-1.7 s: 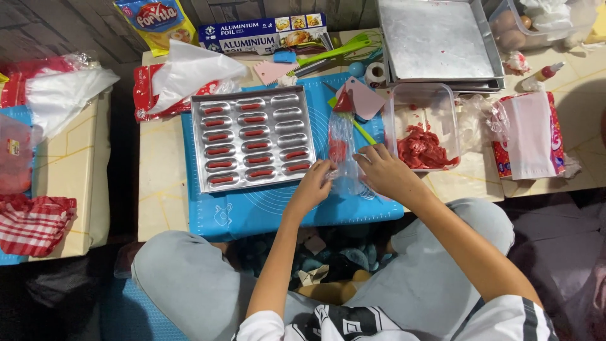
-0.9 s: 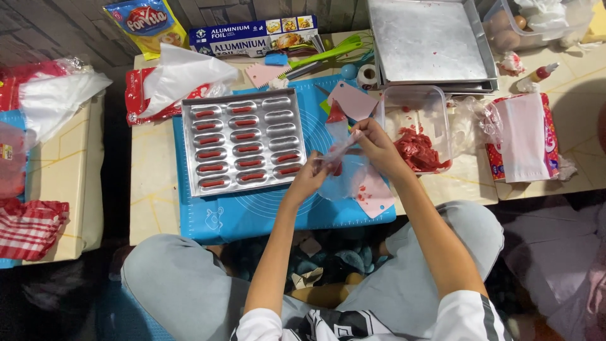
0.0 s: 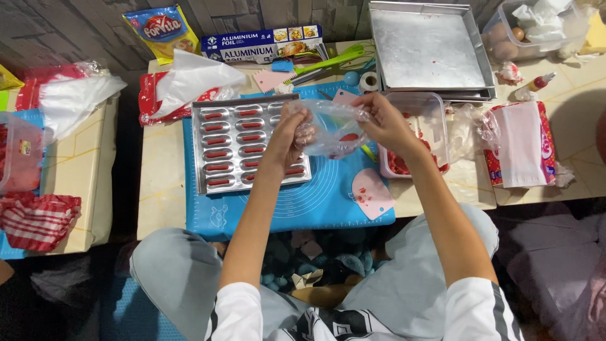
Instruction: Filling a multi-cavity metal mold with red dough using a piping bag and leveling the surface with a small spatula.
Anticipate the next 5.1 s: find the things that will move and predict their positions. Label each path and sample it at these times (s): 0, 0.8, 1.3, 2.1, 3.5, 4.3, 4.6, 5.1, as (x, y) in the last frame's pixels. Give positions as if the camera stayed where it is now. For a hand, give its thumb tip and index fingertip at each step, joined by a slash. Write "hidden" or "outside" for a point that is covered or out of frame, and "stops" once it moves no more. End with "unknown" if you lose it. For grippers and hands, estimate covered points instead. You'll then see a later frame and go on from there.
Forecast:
clear piping bag with red dough: (336, 131) (320, 130) (306, 110) (320, 162) (344, 183) (319, 198) stops
left hand: (305, 109)/(298, 107) (300, 108)/(291, 104) (281, 94)/(274, 86) (301, 192)/(303, 182) (316, 191)/(322, 187) (320, 199)/(310, 204) (315, 198)/(311, 210) (307, 185)/(303, 203)
right hand: (360, 123)/(353, 102) (328, 104)/(318, 94) (340, 80)/(328, 70) (335, 200)/(332, 199) (338, 165)/(349, 181) (319, 206)/(324, 188) (317, 205)/(325, 216) (318, 204)/(333, 215)

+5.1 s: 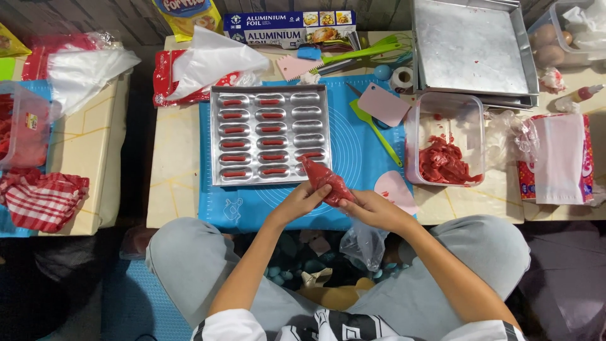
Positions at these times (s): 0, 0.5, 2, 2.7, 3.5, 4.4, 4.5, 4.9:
clear piping bag with red dough: (341, 197) (343, 208) (342, 216) (345, 225) (360, 217) (367, 220) stops
left hand: (330, 182)/(324, 200) (332, 187)/(327, 203) (321, 175)/(323, 202) (324, 175)/(338, 191) (326, 183)/(332, 183) (322, 183)/(333, 168) stops
right hand: (340, 202)/(354, 214) (340, 202)/(354, 216) (327, 206)/(331, 221) (345, 195)/(323, 209) (348, 195)/(343, 185) (362, 180)/(352, 204) stops

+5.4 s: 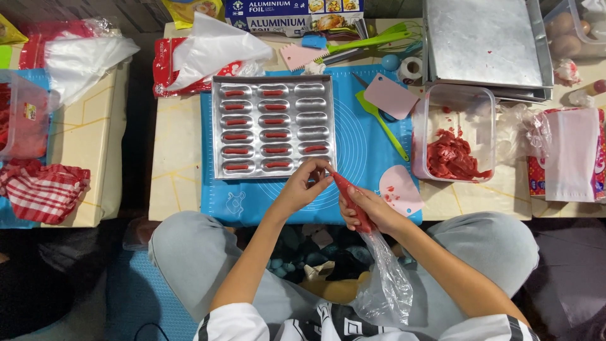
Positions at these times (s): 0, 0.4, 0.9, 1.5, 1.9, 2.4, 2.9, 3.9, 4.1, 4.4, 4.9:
clear piping bag with red dough: (362, 218) (432, 189) (479, 189) (409, 186) (377, 169) (367, 167) (368, 158) (370, 155) stops
multi-cavity metal mold: (274, 127) (274, 127) (274, 127) (274, 127) (278, 141) (278, 143) (281, 143) stops
left hand: (332, 178)/(333, 169) (340, 172)/(345, 167) (398, 176)/(419, 164) (227, 137)/(214, 121) (212, 156)/(213, 117) (217, 156)/(221, 125) (222, 155)/(225, 129) (222, 156)/(225, 133) stops
right hand: (351, 186)/(346, 202) (456, 142)/(429, 160) (540, 151)/(495, 162) (404, 155)/(391, 167) (338, 157)/(348, 155) (324, 163)/(337, 150) (326, 160)/(342, 150) (335, 159)/(347, 154) (336, 158)/(348, 154) (337, 157)/(350, 154) (341, 158)/(352, 157)

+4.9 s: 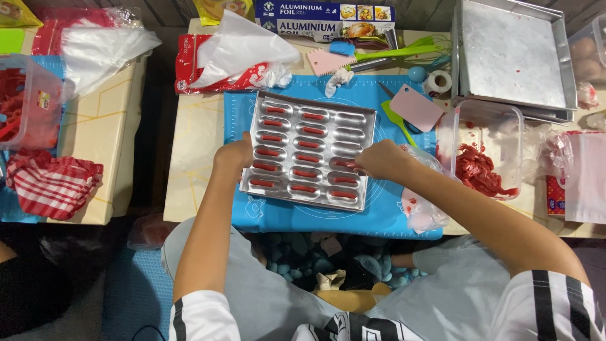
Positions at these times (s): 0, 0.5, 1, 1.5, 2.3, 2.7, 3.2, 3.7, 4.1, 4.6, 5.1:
clear piping bag with red dough: (396, 164) (396, 163) (399, 162) (401, 162) (404, 156) (394, 153) (394, 150) stops
right hand: (362, 168)/(373, 167) (363, 168)/(374, 168) (368, 168)/(375, 167) (368, 167)/(376, 168) (371, 156)/(372, 155) (355, 155)/(366, 144) (350, 151)/(362, 143) (346, 153)/(358, 147) (351, 156)/(358, 148) (356, 157)/(359, 149) (350, 155)/(359, 149)

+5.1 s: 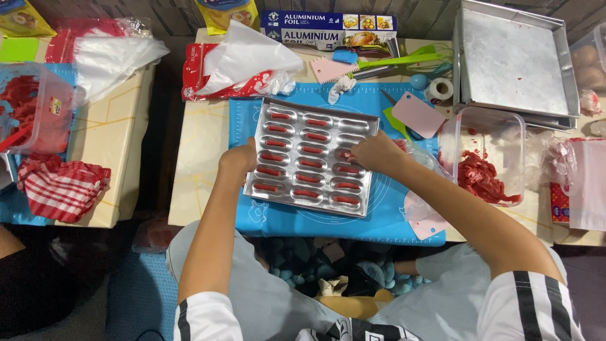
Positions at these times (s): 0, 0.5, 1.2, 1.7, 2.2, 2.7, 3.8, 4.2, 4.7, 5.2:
clear piping bag with red dough: (399, 152) (400, 150) (404, 149) (405, 148) (411, 161) (402, 194) (426, 206) (425, 205) (416, 206) (407, 210)
left hand: (245, 167)/(249, 145) (250, 167)/(254, 141) (251, 166)/(252, 144) (245, 165)/(248, 145) (250, 162)/(254, 140) (248, 160)/(248, 140) (246, 160)/(238, 143) (245, 160)/(238, 141) (245, 159)/(238, 141) (250, 156)/(247, 139)
right hand: (353, 160)/(362, 154) (358, 160)/(364, 155) (365, 160)/(370, 159) (366, 161)/(372, 158) (370, 164)/(378, 160) (402, 149)/(399, 149) (421, 165)/(408, 167) (425, 164)/(415, 179) (426, 162)/(414, 183) (413, 167)/(403, 182)

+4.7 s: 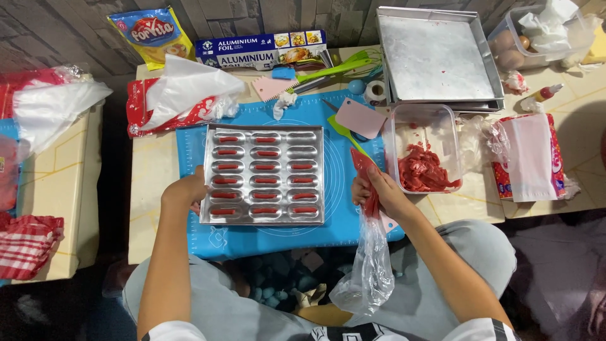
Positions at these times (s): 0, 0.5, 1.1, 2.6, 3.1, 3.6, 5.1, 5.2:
clear piping bag with red dough: (371, 207) (365, 212) (364, 173) (351, 152) (353, 151) (355, 151) (352, 145) (350, 146)
right hand: (372, 164)/(366, 185) (363, 170)/(357, 185) (326, 163)/(342, 163) (309, 159)/(325, 159) (311, 161)/(326, 158) (318, 161)/(330, 160) (317, 143)/(318, 133) (316, 145)/(315, 137)

